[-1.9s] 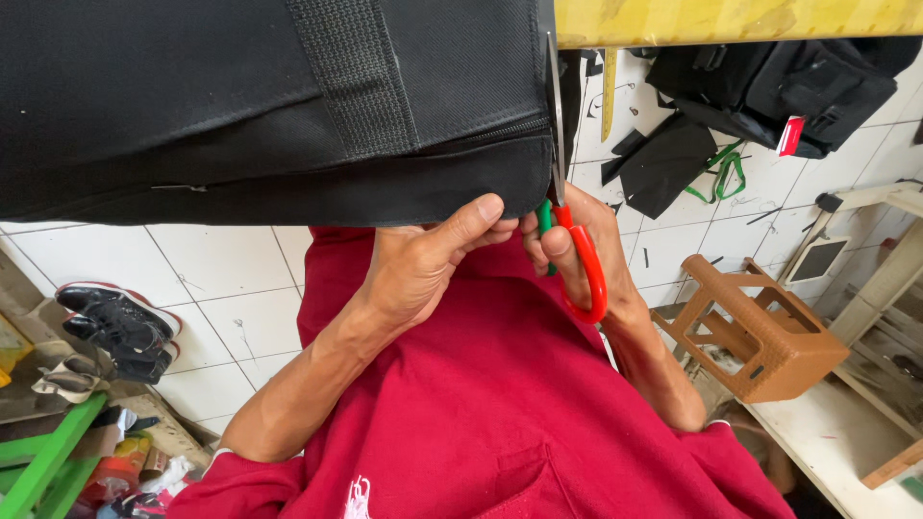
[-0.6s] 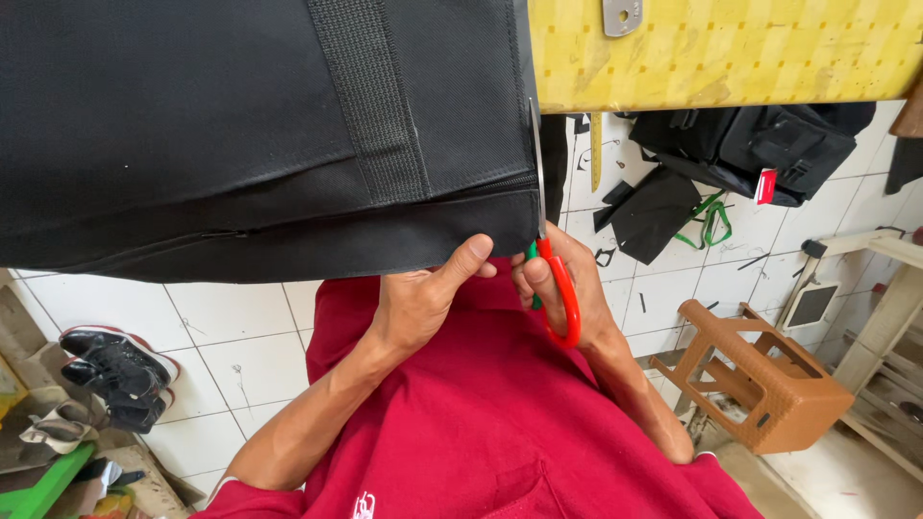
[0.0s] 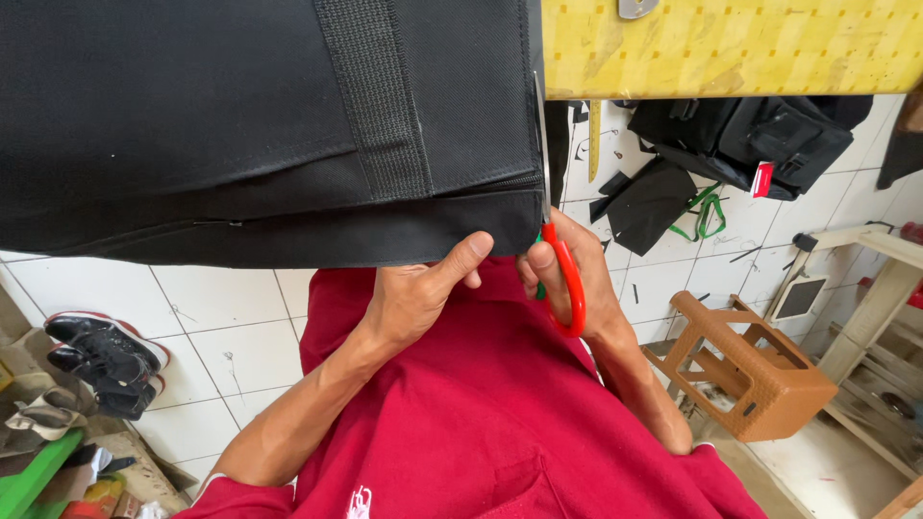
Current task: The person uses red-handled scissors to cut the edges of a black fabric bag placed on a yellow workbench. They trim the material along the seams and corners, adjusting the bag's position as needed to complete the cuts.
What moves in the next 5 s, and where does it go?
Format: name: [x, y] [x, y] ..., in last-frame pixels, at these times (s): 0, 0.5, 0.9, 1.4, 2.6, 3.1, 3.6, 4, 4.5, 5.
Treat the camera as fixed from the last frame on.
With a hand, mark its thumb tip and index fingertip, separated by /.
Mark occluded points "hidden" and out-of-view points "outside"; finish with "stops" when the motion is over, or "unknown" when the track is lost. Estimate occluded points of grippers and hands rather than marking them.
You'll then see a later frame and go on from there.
red-handled scissors: [547, 221] [546, 217] [545, 215] [545, 210] [544, 182] [543, 172] [542, 167] [542, 162] [542, 152] [541, 146]
black fabric bag panel: [267, 123] [271, 126] [269, 123] [272, 123] [259, 115] [254, 113] stops
left hand: [491, 244]/[486, 280] [492, 250]/[478, 292] [487, 256]/[473, 293] [484, 265]/[468, 303] [478, 288]/[445, 328] [473, 295]/[441, 332] [470, 301]/[437, 336] [467, 307]/[429, 342] [461, 322]/[426, 350] [460, 331]/[422, 359]
right hand: [535, 249]/[524, 267] [532, 244]/[519, 273] [532, 244]/[519, 271] [532, 239]/[517, 266] [535, 208]/[534, 244] [531, 198]/[530, 235] [524, 195]/[532, 232] [528, 190]/[529, 227] [525, 180]/[529, 220] [524, 172]/[528, 214]

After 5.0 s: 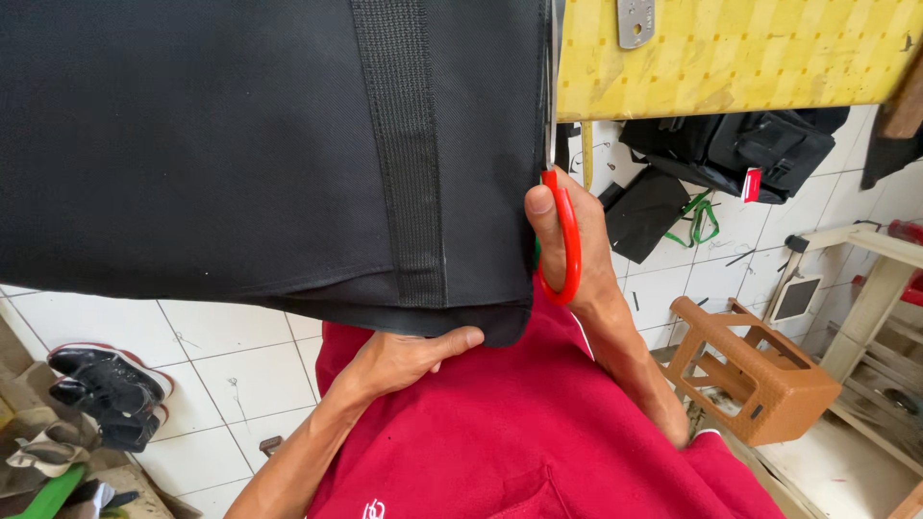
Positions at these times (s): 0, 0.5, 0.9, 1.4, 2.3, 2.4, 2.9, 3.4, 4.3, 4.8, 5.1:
red-handled scissors: [551, 167] [549, 164] [551, 163] [578, 103] outside outside [661, 19] outside outside outside outside
black fabric bag panel: [274, 150] [262, 139] [240, 118] [93, 18] [149, 31] [149, 28] outside outside outside outside outside
left hand: [480, 344]/[445, 373] [475, 350]/[442, 380] [477, 350]/[445, 376] [444, 502]/[488, 413] outside outside unknown
right hand: [537, 192]/[541, 230] [537, 191]/[542, 231] [508, 195]/[525, 230] [529, 157]/[594, 191] [604, 75]/[584, 55] [599, 80]/[583, 74] [615, 95]/[658, 120] [655, 55]/[668, 92] [646, 44]/[673, 85] [653, 41]/[656, 84] [645, 37]/[673, 81]

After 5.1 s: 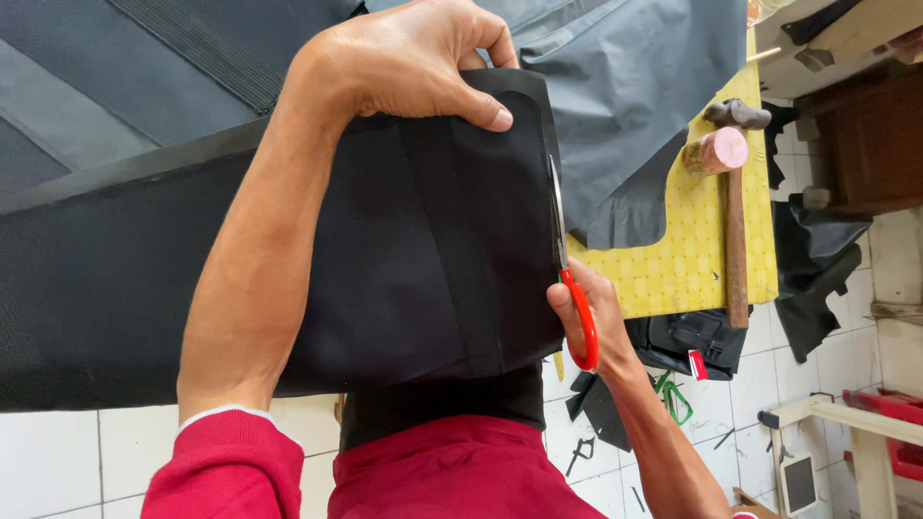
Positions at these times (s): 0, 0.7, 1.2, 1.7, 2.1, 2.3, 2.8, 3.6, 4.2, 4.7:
red-handled scissors: [564, 267] [563, 261] [564, 260] [564, 253] [563, 253] [564, 253] [565, 245] [568, 233] [576, 226] [574, 220]
left hand: [507, 136]/[509, 102] [504, 133]/[513, 84] [509, 133]/[508, 108] [512, 136]/[507, 102] [515, 128]/[511, 104] [517, 129]/[512, 105] [516, 131]/[517, 107] [519, 137]/[521, 112] [522, 137]/[522, 112] [523, 141]/[524, 119]
right hand: [555, 296]/[579, 310] [556, 291]/[570, 305] [554, 286]/[575, 303] [554, 280]/[575, 295] [553, 278]/[578, 297] [552, 280]/[577, 298] [553, 272]/[578, 289] [558, 258]/[577, 278] [566, 255]/[570, 284] [565, 244]/[568, 275]

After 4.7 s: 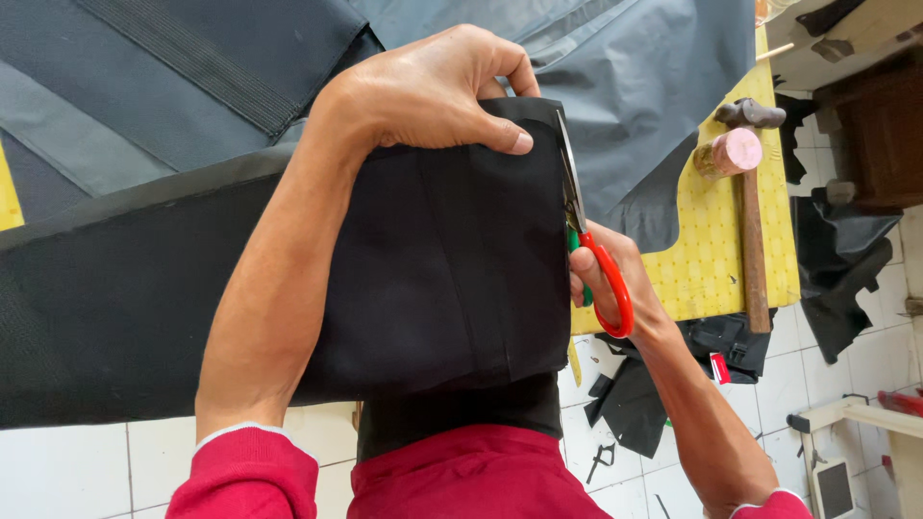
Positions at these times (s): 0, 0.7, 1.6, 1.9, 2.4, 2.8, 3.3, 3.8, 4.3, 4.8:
red-handled scissors: [583, 231] [581, 220] [612, 213] [619, 212] [638, 208] [651, 203] [680, 219] [599, 160] [637, 153] [806, 251]
black fabric bag panel: [335, 277] [334, 276] [338, 275] [337, 276] [339, 277] [340, 278] [336, 282] [331, 291] [313, 287] [337, 384]
left hand: [527, 156]/[528, 133] [528, 158]/[529, 136] [529, 164]/[529, 147] [531, 166]/[524, 149] [532, 173]/[523, 158] [532, 178]/[522, 164] [528, 182]/[535, 152] [495, 139]/[499, 80] [261, 400]/[291, 349] outside
right hand: [574, 256]/[578, 285] [572, 248]/[572, 272] [612, 245]/[620, 266] [610, 245]/[632, 263] [634, 240]/[663, 261] [647, 238]/[687, 251] [682, 261]/[698, 267] [534, 201]/[566, 202] [570, 184]/[598, 182] [713, 233]/[738, 241]

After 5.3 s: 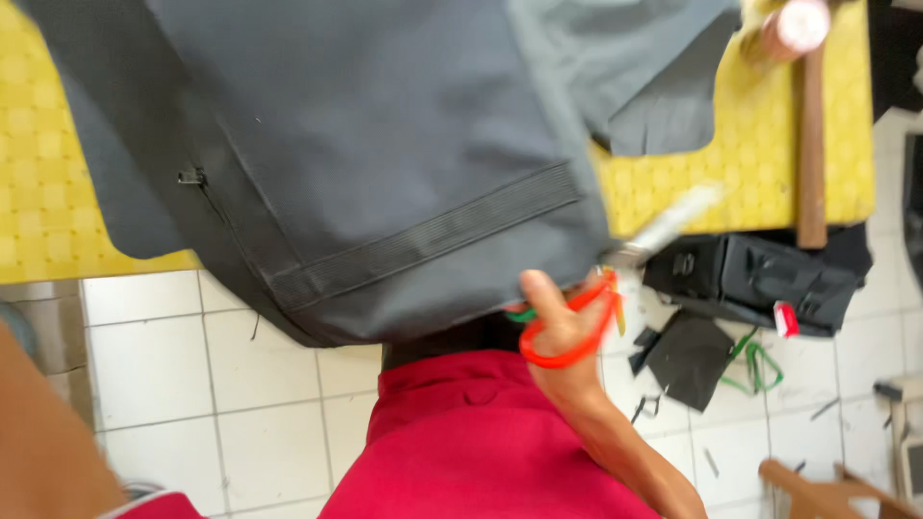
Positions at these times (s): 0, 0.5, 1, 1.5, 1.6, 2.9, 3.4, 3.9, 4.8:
red-handled scissors: [611, 270] [600, 325] [570, 380] [562, 349] [560, 349] [563, 352] [561, 353] [560, 356] [559, 364]
black fabric bag panel: [346, 144] [348, 207] [370, 225] [376, 226] [374, 227] [372, 243] [370, 245] [374, 249] [371, 259]
right hand: [538, 287]/[560, 276] [564, 344]/[561, 338] [561, 406]/[544, 404] [552, 371]/[536, 379] [550, 370]/[534, 380] [551, 375]/[543, 386] [547, 372]/[543, 390] [548, 378]/[540, 391] [548, 381]/[543, 403]

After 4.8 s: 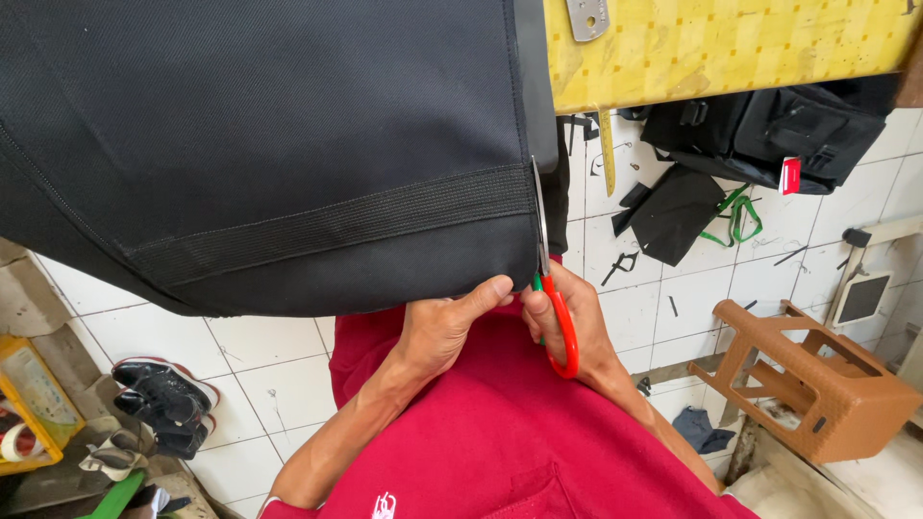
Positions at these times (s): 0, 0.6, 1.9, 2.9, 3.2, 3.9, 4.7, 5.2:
red-handled scissors: [545, 272] [545, 270] [542, 265] [543, 257] [542, 251] [543, 240] [542, 230] [544, 215]
left hand: [514, 278]/[517, 284] [509, 302]/[513, 298] [507, 330]/[506, 330] [501, 347]/[504, 352] [498, 355]/[501, 358] [495, 362]/[501, 364] [495, 367]/[503, 368] [479, 388]/[492, 360]
right hand: [529, 298]/[523, 315] [531, 295]/[523, 315] [526, 285]/[516, 302] [516, 268]/[501, 281] [516, 262]/[495, 275] [520, 254]/[503, 273] [525, 245]/[522, 277] [527, 242]/[539, 268]

